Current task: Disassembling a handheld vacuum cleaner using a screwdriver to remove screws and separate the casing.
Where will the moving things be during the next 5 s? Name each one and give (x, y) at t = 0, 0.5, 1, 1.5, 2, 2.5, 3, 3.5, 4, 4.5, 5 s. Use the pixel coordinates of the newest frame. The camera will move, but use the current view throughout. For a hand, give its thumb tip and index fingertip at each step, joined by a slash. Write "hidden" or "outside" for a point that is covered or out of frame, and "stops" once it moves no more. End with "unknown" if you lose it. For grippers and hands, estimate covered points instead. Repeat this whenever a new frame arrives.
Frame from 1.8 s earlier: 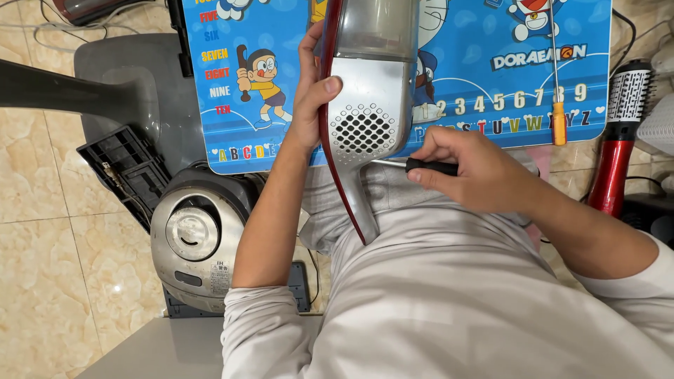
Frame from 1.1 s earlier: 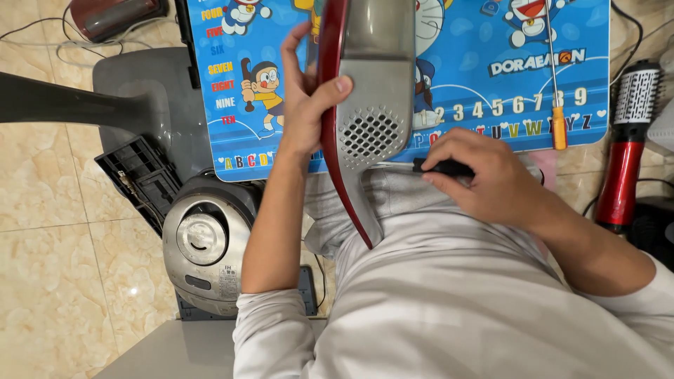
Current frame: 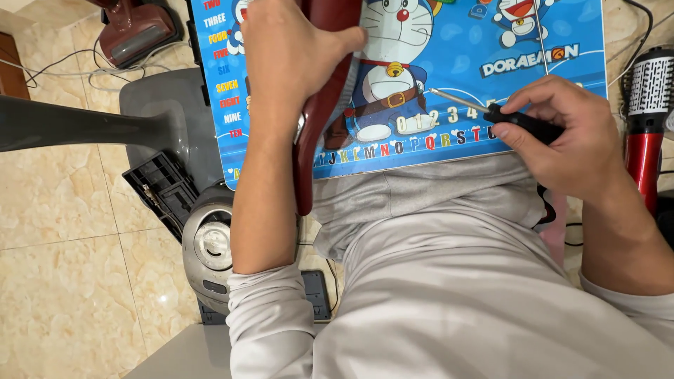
red and silver handheld vacuum body: (333, 72) (327, 82) (284, 111) (310, 136) (333, 132) (337, 130) (335, 124) (336, 126) stops
black-handled screwdriver: (505, 117) (509, 115) (483, 128) (399, 123) (382, 104) (374, 102) (368, 94) (370, 95) (373, 90) (391, 95) (393, 95)
clear plastic dust cup: hidden (357, 9) (240, 33) (285, 56) (316, 49) (324, 48) (321, 45) (319, 44) (321, 40) (329, 43) (325, 44)
left hand: (355, 33)/(321, 10) (342, 46)/outside (222, 104)/(243, 77) (259, 125)/(274, 101) (284, 120)/(312, 97) (295, 117)/(303, 71) (293, 112)/(302, 71) (293, 114)/(299, 73) (295, 117)/(299, 74) (305, 115)/(303, 66) (301, 115)/(304, 68)
right hand: (501, 133)/(513, 113) (506, 131)/(515, 105) (481, 137)/(481, 114) (399, 132)/(391, 113) (396, 97)/(385, 106) (370, 113)/(360, 98) (365, 103)/(363, 85) (364, 106)/(359, 89) (372, 97)/(359, 95) (396, 95)/(404, 109) (392, 106)/(385, 87)

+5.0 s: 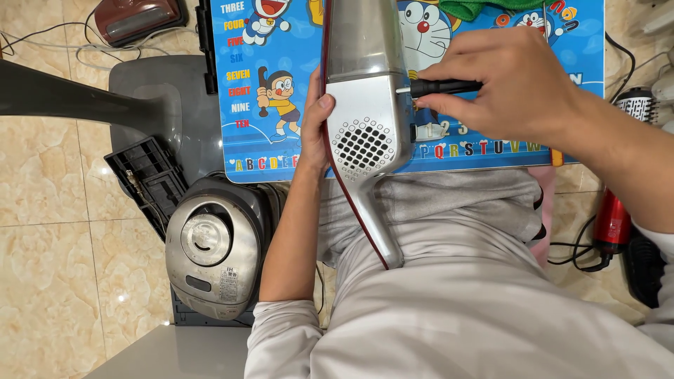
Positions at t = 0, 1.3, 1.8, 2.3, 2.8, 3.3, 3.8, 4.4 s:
black-handled screwdriver: (432, 87) (440, 90) (442, 89) stops
right hand: (429, 99)/(425, 78) (442, 105)/(434, 78) (479, 75)/(466, 72) (478, 99)/(481, 67) (479, 105)/(486, 64) (487, 85)/(486, 72) (486, 101)/(487, 67) (488, 88)/(485, 77)

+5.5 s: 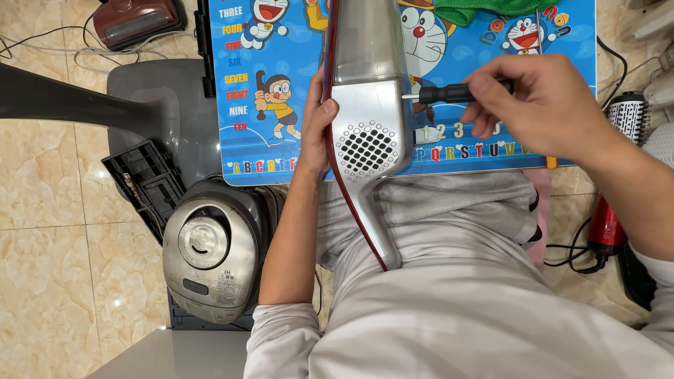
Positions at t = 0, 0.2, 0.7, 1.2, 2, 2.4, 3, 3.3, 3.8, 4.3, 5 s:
red and silver handheld vacuum body: (369, 123) (368, 123) (371, 123) (369, 122) (371, 122) (375, 125) (374, 127) (375, 129) (362, 139) (364, 141) (369, 139)
black-handled screwdriver: (442, 94) (443, 93) (445, 95) (445, 92) (472, 89) (480, 75) (441, 72) (438, 76) outside hidden hidden
clear plastic dust cup: (366, 38) (367, 38) (368, 37) (366, 37) (367, 36) (372, 36) (373, 39) (373, 38) (359, 48) (359, 51) (376, 43)
left hand: (334, 106)/(331, 64) (334, 107)/(332, 64) (334, 106)/(332, 64) (332, 104)/(331, 64) (334, 104)/(332, 62) (338, 106)/(335, 63) (340, 111)/(327, 62) (341, 109)/(329, 64) (320, 123)/(326, 76) (326, 123)/(330, 77) (333, 120)/(338, 71)
right hand: (475, 87)/(466, 96) (471, 117)/(480, 79) (466, 98)/(459, 83) (469, 109)/(463, 74) (513, 102)/(492, 79) (456, 126)/(456, 98) (397, 138)/(415, 115) (398, 136)/(413, 114) (370, 24)/outside (342, 22)/outside outside

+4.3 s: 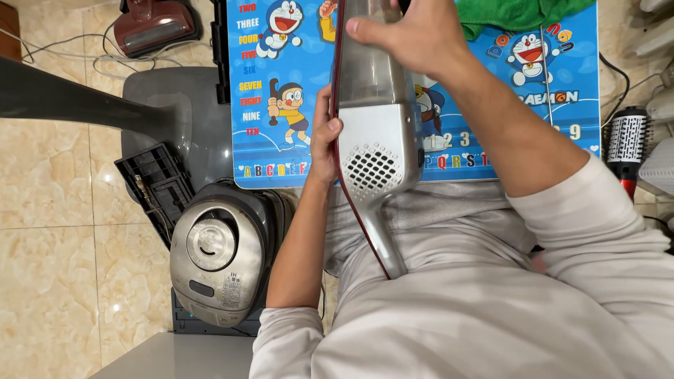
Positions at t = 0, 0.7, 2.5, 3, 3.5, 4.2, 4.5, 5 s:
red and silver handheld vacuum body: (375, 145) (380, 144) (356, 106) (371, 98) (356, 119) (389, 123) (397, 126) (401, 129)
black-handled screwdriver: hidden hidden hidden hidden hidden (473, 63) (482, 76) (487, 82)
clear plastic dust cup: (373, 59) (390, 51) hidden hidden hidden hidden hidden hidden
left hand: (339, 126)/(343, 83) (346, 124)/(351, 77) (315, 87)/(346, 48) (324, 89)/(351, 49) (315, 104)/(339, 70) (363, 129)/(335, 52) (372, 136)/(346, 55) (376, 141)/(347, 60)
right hand: (358, 30)/(384, 9) (397, 3)/(411, 0) unknown

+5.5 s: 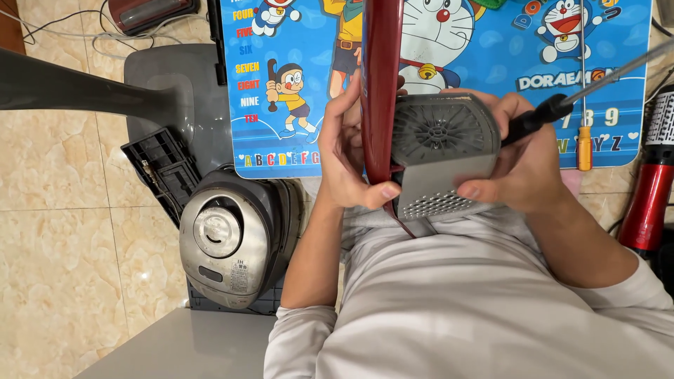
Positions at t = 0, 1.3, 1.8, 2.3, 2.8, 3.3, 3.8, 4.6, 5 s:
red and silver handheld vacuum body: (430, 153) (472, 153) (449, 54) outside (402, 2) (379, 22) (346, 52) (313, 77) (284, 89)
black-handled screwdriver: (550, 111) (626, 148) outside outside outside outside outside (469, 125) (484, 151)
left hand: (400, 191)/(364, 79) (446, 242)/(398, 108) (463, 108)/outside (385, 4)/outside (359, 69)/outside (365, 79)/outside (357, 70)/outside (262, 88)/(283, 66) (251, 105)/(267, 86)
right hand: (468, 200)/(503, 137) (499, 228)/(542, 158) (562, 118)/(598, 98) (664, 68)/outside outside outside outside (421, 183)/(443, 156) (496, 159)/(507, 143)

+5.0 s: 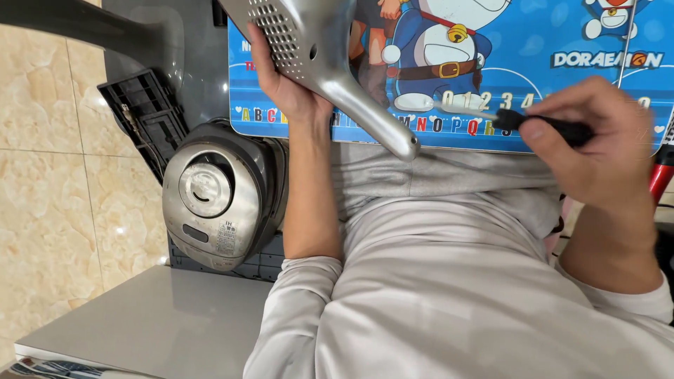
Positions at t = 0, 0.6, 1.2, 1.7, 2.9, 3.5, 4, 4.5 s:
red and silver handheld vacuum body: (295, 21) (303, 9) (328, 5) (328, 2) (330, 0) outside (330, 1) (333, 8)
black-handled screwdriver: (514, 121) (492, 130) (474, 128) (473, 137) (483, 134) (455, 159) (475, 140) (460, 146)
left hand: (252, 37)/(275, 13) (260, 22)/outside (287, 20)/outside (288, 22)/outside (288, 24)/(294, 2) (300, 17)/outside (286, 21)/(298, 4) (290, 19)/outside
right hand: (526, 132)/(542, 113) (505, 134)/(514, 123) (485, 145)/(489, 128) (482, 133)/(467, 137) (506, 112)/(487, 126) (455, 160)/(465, 150) (493, 124)/(479, 132) (474, 155)/(460, 142)

